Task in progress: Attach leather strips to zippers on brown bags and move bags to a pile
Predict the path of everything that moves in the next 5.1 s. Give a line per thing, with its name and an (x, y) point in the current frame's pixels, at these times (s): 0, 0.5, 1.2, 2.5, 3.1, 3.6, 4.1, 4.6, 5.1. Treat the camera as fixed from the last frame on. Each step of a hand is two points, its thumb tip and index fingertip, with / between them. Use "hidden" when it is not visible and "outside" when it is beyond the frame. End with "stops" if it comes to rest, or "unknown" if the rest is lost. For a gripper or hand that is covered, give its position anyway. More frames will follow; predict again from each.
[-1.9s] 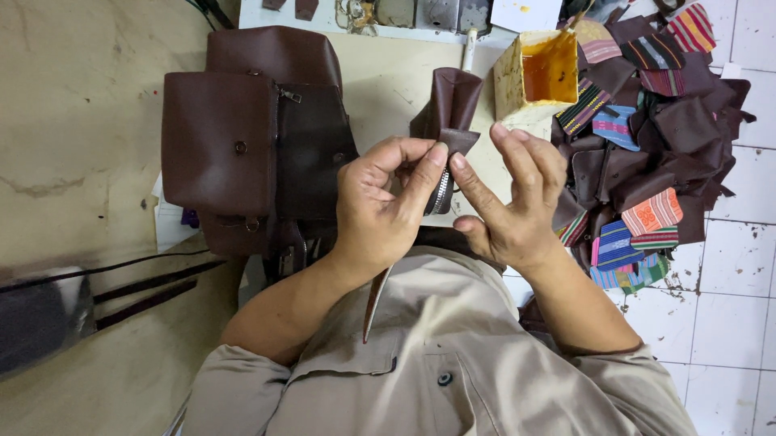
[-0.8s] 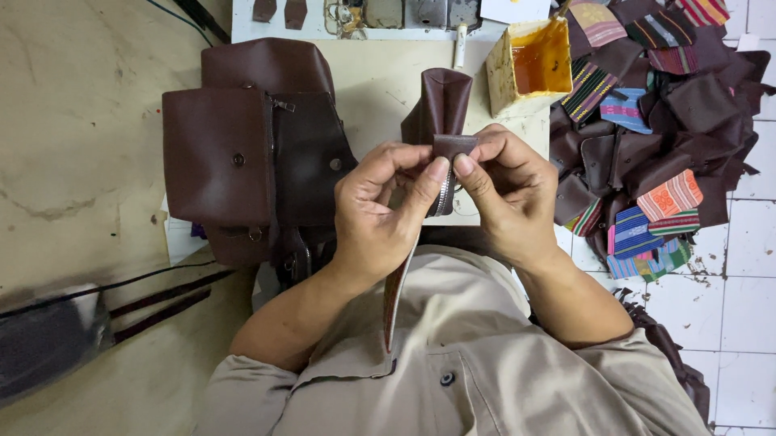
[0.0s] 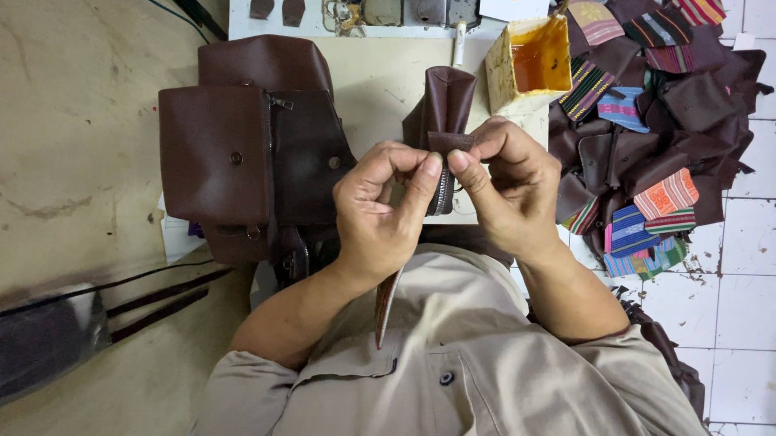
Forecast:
left hand: (439, 158)/(437, 170) (430, 155)/(430, 165) (440, 161)/(437, 167) (411, 156)/(428, 159) (433, 162)/(431, 159) (433, 158)/(428, 165) (434, 160)/(433, 162) (440, 143)/(441, 133) (416, 142)/(427, 139)
right hand: (453, 155)/(469, 169) (499, 148)/(470, 166) (460, 133)/(463, 153) (461, 157)/(464, 166) (463, 155)/(461, 164) (470, 128)/(467, 134) (445, 139)/(453, 143) (466, 131)/(473, 166) (527, 135)/(477, 109)

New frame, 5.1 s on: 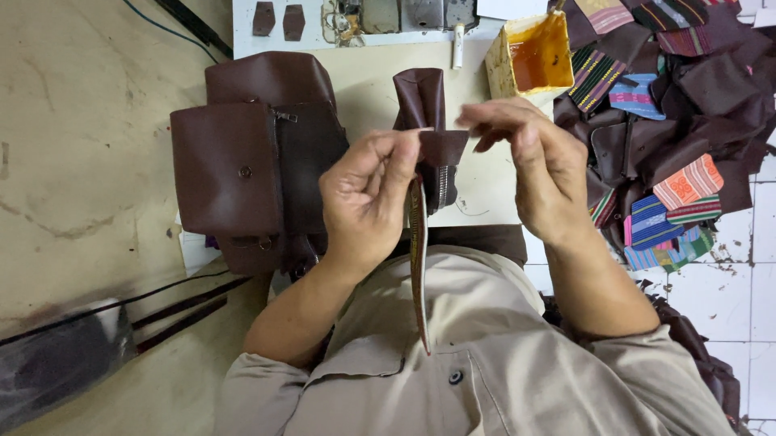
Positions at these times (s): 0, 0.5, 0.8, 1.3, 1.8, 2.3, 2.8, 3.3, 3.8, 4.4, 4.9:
brown leather bag with dark striped flap: (423, 128) (377, 207) (410, 227) (563, 266) outside (693, 413) (693, 413) (693, 413) (693, 413) (693, 413) hidden
folded brown leather zipper tab: (443, 147) (329, 228) (315, 246) (444, 234) hidden hidden hidden hidden hidden hidden hidden
left hand: (410, 151)/(421, 147) (366, 257)/(347, 177) (349, 268)/(341, 192) (420, 283)/(442, 218) (412, 251)/(420, 234) (481, 290)/(485, 254) (526, 302)/(540, 258) (547, 299)/(555, 309) (499, 276)/(488, 303) (505, 296)/(540, 258) (219, 155)/(201, 104)
right hand: (519, 137)/(470, 113) (408, 226)/(424, 159) (462, 233)/(477, 184) (600, 294)/(629, 271) outside (514, 291)/(489, 191) (550, 303)/(401, 174) (490, 258)/(402, 154) (481, 271)/(376, 164) (424, 250)/(377, 191) (462, 158)/(452, 175)

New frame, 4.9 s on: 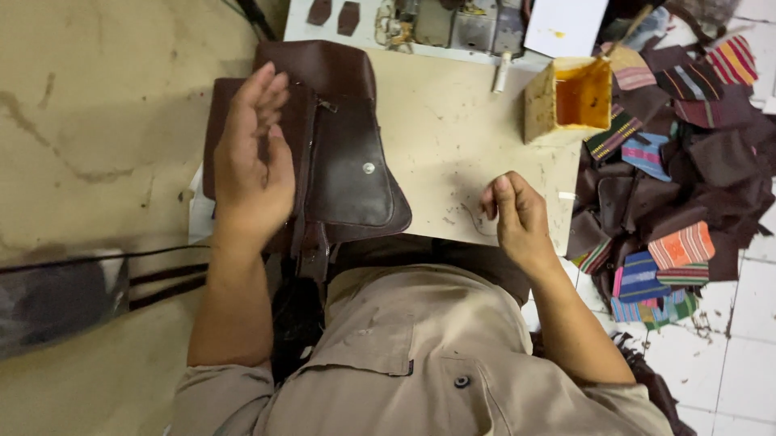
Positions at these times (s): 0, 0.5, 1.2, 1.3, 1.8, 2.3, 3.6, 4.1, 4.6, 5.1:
brown leather bag with orange woven flap: (303, 155) (302, 155) outside (340, 3) (448, 160) (428, 199) (445, 210) (450, 216) (450, 219) (442, 216)
left hand: (277, 127)/(273, 74) (257, 116)/(208, 100) outside (168, 19)/outside (390, 221)/(387, 196) (409, 214)/(392, 160) (435, 147)/(429, 122) (433, 154)/(433, 136) (437, 145)/(439, 130) (435, 149)/(435, 137)
right hand: (499, 180)/(484, 194) (489, 195)/(473, 186) (483, 182)/(475, 203) (480, 173)/(471, 205) (492, 224)/(535, 109) (425, 198)/(439, 135) (437, 149)/(444, 137) (440, 148)/(446, 147) (447, 141)/(449, 149) (454, 136)/(448, 149)

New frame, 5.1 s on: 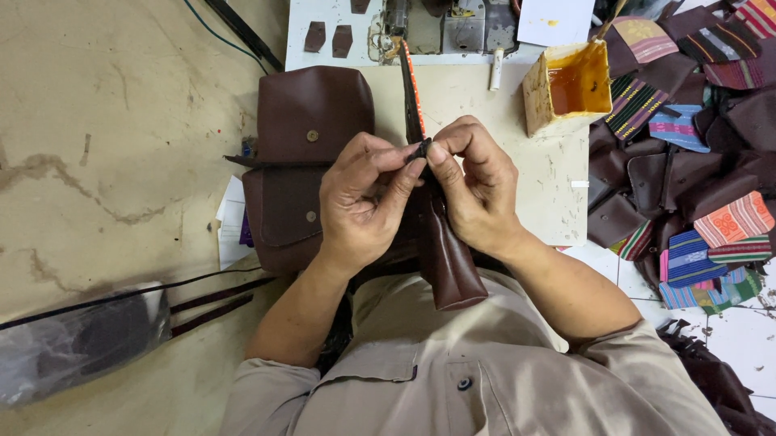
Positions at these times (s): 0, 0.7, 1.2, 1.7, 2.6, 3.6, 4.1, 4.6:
brown leather bag with orange woven flap: (439, 224) (436, 226) (432, 224) (428, 226) (426, 227) (430, 229) (429, 232) (411, 199)
left hand: (417, 163)/(414, 152) (418, 166)/(411, 161) (400, 171)/(404, 145) (411, 164)/(410, 147) (410, 156)/(408, 145) (417, 151)/(419, 146) (427, 156)/(426, 155) (375, 136)/(367, 155)
right hand: (435, 148)/(432, 160) (432, 145)/(432, 146) (417, 166)/(423, 161) (422, 169)/(425, 167) (421, 166)/(424, 164) (424, 170)/(427, 171) (425, 177)/(429, 175) (448, 161)/(445, 129)

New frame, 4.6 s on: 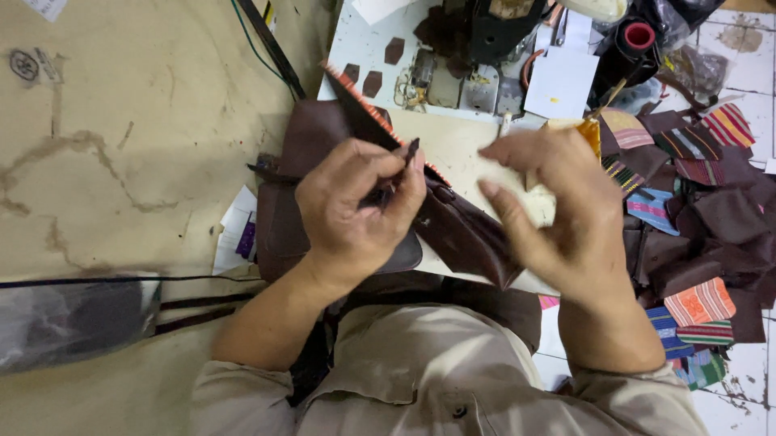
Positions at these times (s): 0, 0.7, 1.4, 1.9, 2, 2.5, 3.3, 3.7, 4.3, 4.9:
brown leather bag with orange woven flap: (443, 212) (432, 203) (444, 236) (439, 232) (424, 235) (374, 209) (351, 171) (372, 190) (455, 233) (464, 234)
hexagonal brown leather strip: (372, 84) (372, 84) (372, 84) (372, 84) (372, 84) (372, 84) (375, 80) (409, 64) (473, 173) (488, 172)
left hand: (422, 155)/(412, 169) (387, 214)/(396, 188) (451, 190)/(436, 173) (436, 189)/(427, 175) (427, 190)/(422, 184) (372, 206)/(367, 202) (367, 193)/(365, 182) (400, 212)/(395, 209) (469, 222)/(456, 195) (481, 221)/(478, 203)
right hand: (479, 185)/(480, 159) (434, 192)/(435, 192) (441, 201)/(436, 200) (431, 205)/(427, 204) (423, 211)/(422, 212) (398, 190)/(380, 199) (377, 88)/(376, 63) (422, 65)/(425, 51) (479, 159)/(471, 145) (494, 157)/(486, 142)

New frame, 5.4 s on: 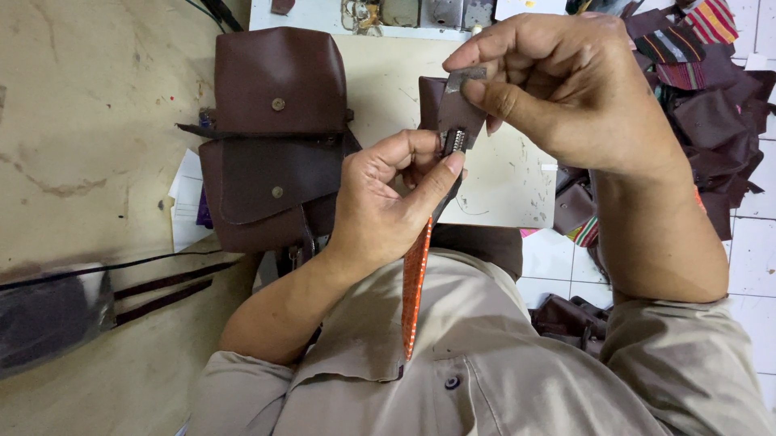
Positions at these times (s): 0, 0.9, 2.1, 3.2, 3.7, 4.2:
brown leather bag with orange woven flap: (439, 182) (438, 185) (443, 185) (442, 183) (445, 186) (447, 196)
hexagonal brown leather strip: (462, 104) (459, 142) (462, 131) (490, 65) (519, 85) (498, 126)
left hand: (459, 163)/(455, 162) (465, 164)/(460, 158) (465, 159)/(454, 179) (465, 166)/(462, 151) (471, 169)/(460, 135) (484, 175)/(469, 133)
right hand: (466, 84)/(455, 66) (468, 134)/(460, 130) (467, 129)/(458, 109) (496, 59)/(494, 79) (527, 58)/(491, 60) (491, 120)/(450, 94)

